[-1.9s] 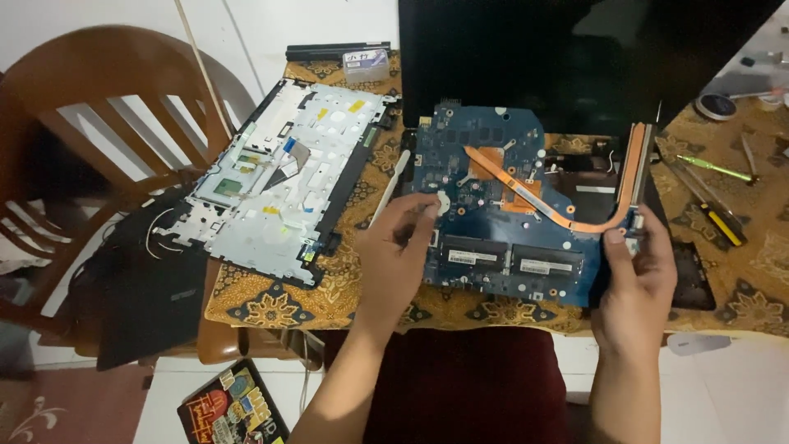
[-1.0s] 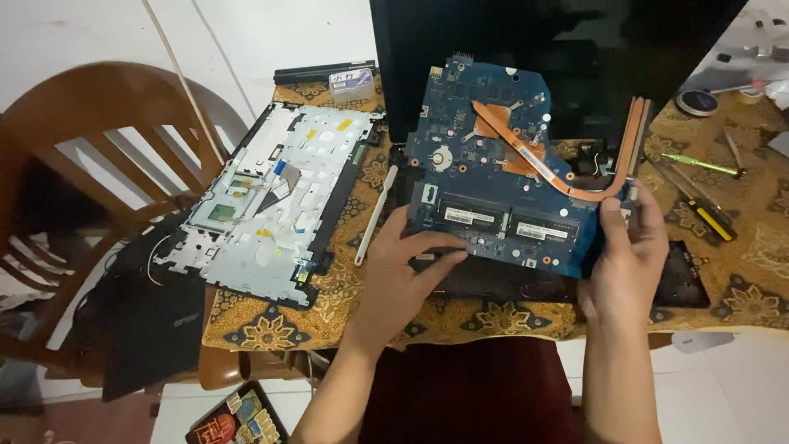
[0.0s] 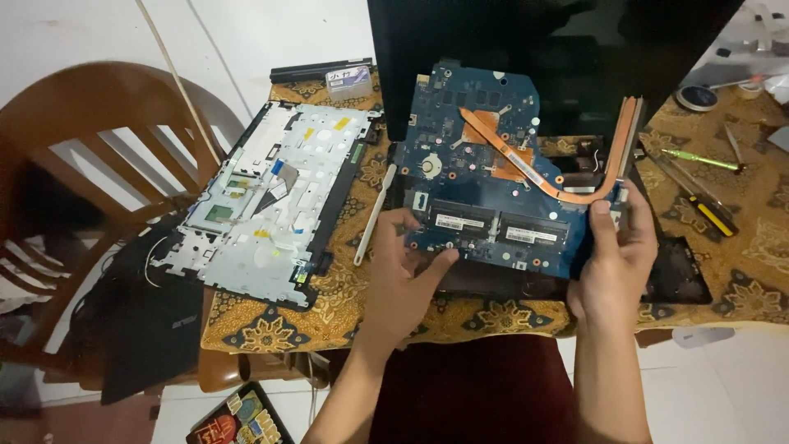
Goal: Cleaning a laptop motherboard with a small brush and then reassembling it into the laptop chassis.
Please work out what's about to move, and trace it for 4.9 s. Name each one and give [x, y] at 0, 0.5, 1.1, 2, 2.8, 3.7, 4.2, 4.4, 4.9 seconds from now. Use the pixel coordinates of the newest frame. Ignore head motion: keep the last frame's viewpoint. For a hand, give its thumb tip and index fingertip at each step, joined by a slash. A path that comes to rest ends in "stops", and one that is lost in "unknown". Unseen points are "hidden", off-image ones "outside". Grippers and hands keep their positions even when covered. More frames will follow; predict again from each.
left hand: [452, 248]/[421, 231] [437, 243]/[411, 214] [468, 242]/[399, 209] [469, 242]/[473, 241] [505, 236]/[495, 245] [494, 241]/[486, 250] [486, 238]/[475, 248] [490, 240]/[479, 242] [477, 234]/[469, 241]
right hand: [601, 202]/[621, 178] [599, 203]/[616, 179] [599, 205]/[619, 180] [606, 204]/[627, 181] [613, 192]/[633, 169] [608, 199]/[628, 175] stops

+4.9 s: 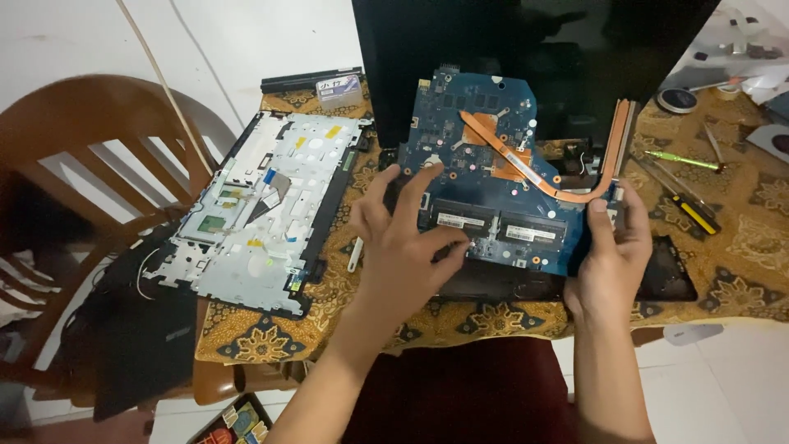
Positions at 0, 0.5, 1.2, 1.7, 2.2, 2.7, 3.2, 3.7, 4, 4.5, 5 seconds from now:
blue laptop motherboard with copper heat pipe: [498, 179] [500, 180] [497, 181] [484, 189] [483, 193] [478, 192] [457, 170] [457, 170] [442, 155] [445, 157] [452, 164]
left hand: [467, 237]/[459, 245] [468, 235]/[461, 247] [425, 202]/[425, 180] [420, 213]/[411, 177] [426, 238]/[372, 169] [409, 211]/[363, 167] [389, 193]/[359, 156] [386, 197]/[350, 153] [368, 192]/[320, 161] [371, 189]/[342, 148] [374, 196]/[351, 161]
right hand: [597, 202]/[619, 181] [597, 203]/[619, 181] [596, 202]/[615, 179] [584, 202]/[598, 177] [556, 215]/[593, 179] [545, 224]/[594, 175] [526, 209]/[553, 180] [485, 183]/[480, 190] [530, 207]/[552, 201] [511, 217]/[533, 193] [515, 218]/[536, 198]

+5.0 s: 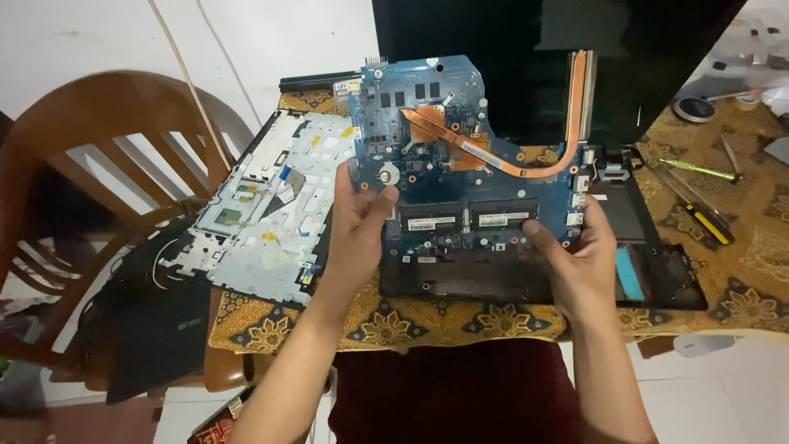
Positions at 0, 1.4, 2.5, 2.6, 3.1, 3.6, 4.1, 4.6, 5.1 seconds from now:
left hand: [387, 193]/[365, 158] [421, 165]/[412, 147] [409, 169]/[390, 140] [404, 166]/[400, 144] [393, 153]/[385, 142] [384, 157]/[385, 146] [388, 162]/[402, 151] [383, 161]/[394, 151] [389, 169]/[395, 141]
right hand: [525, 219]/[547, 200] [534, 169]/[570, 92] [564, 134]/[577, 121] [561, 135]/[576, 121] [542, 143]/[551, 123] [536, 141]/[542, 121] [517, 147]/[585, 88] [498, 145]/[573, 74] [502, 107]/[567, 80]

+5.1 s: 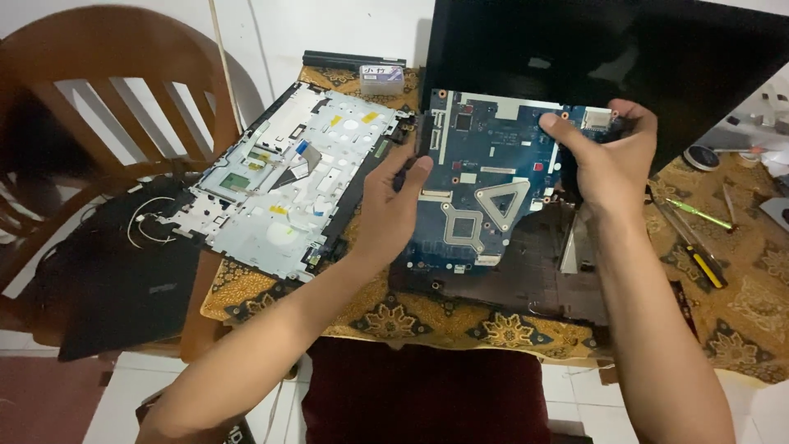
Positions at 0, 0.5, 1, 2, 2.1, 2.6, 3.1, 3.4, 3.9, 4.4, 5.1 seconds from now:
blue laptop motherboard with copper heat pipe: [503, 176] [500, 174] [504, 175] [513, 170] [513, 165] [524, 158] [529, 160] [529, 158] [520, 166] [520, 164] [527, 160]
left hand: [429, 161]/[434, 135] [419, 154]/[430, 143] [429, 146]/[437, 142] [446, 110]/[430, 148] [439, 123]/[441, 143] [445, 152]/[441, 122] [445, 162]/[455, 155] [447, 156]/[457, 150] [462, 173]/[461, 167] [430, 163]/[440, 128] [433, 151]/[437, 151]
right hand: [549, 120]/[613, 105] [619, 129]/[611, 111] [594, 145]/[615, 108] [605, 145]/[627, 108] [611, 143]/[631, 108] [613, 141]/[630, 111] [615, 141]/[632, 111] [615, 142]/[632, 110] [607, 145]/[623, 114] [611, 145]/[624, 115] [615, 144]/[629, 111]

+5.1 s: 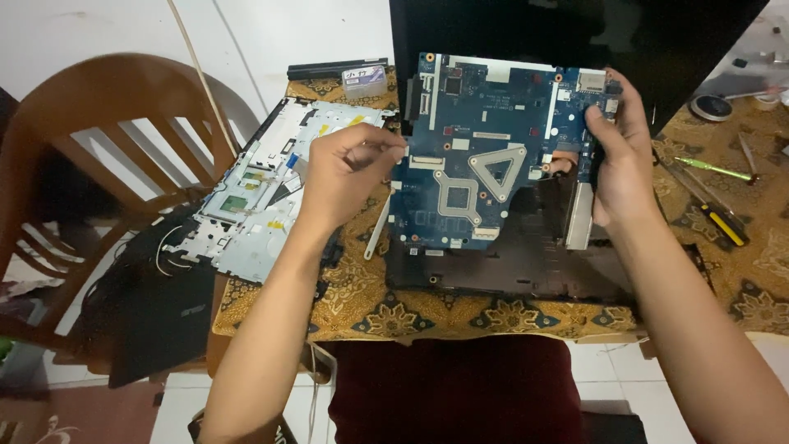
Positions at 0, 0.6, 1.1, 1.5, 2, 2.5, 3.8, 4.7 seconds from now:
blue laptop motherboard with copper heat pipe: [498, 143] [514, 127] [509, 131] [508, 135] [509, 132] [504, 140] [494, 116] [526, 125]
left hand: [399, 149]/[403, 149] [405, 230]/[403, 198] [407, 230]/[411, 211] [481, 224]/[478, 223] [489, 211]/[479, 214] [493, 211]/[483, 237] [387, 91]/[326, 137] [394, 109]/[352, 139]
right hand: [589, 113]/[601, 76] [606, 107]/[622, 73] [602, 108]/[616, 77] [599, 108]/[614, 77] [601, 107]/[615, 77] [594, 110]/[607, 77] [602, 170]/[598, 169] [634, 152]/[627, 121]

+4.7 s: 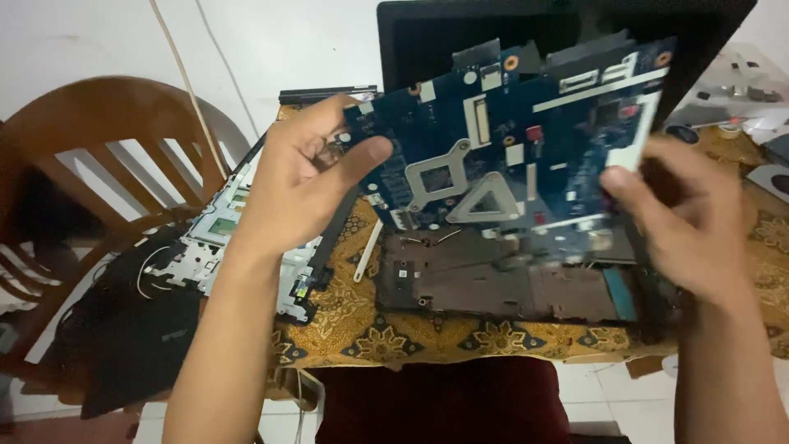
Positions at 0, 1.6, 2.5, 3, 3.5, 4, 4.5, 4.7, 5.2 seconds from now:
blue laptop motherboard with copper heat pipe: [512, 154] [496, 291] [564, 285] [599, 282] [528, 249] [566, 233] [495, 216] [497, 213] [447, 307]
left hand: [388, 140]/[348, 166] [411, 286]/[420, 276] [411, 245]/[397, 231] [403, 253]/[404, 233] [371, 221]/[377, 215] [387, 197]/[382, 171] [394, 215]/[388, 186] [387, 216]/[384, 182] [364, 211]/[359, 200]
right hand: [610, 179]/[603, 150] [591, 314]/[581, 294] unknown

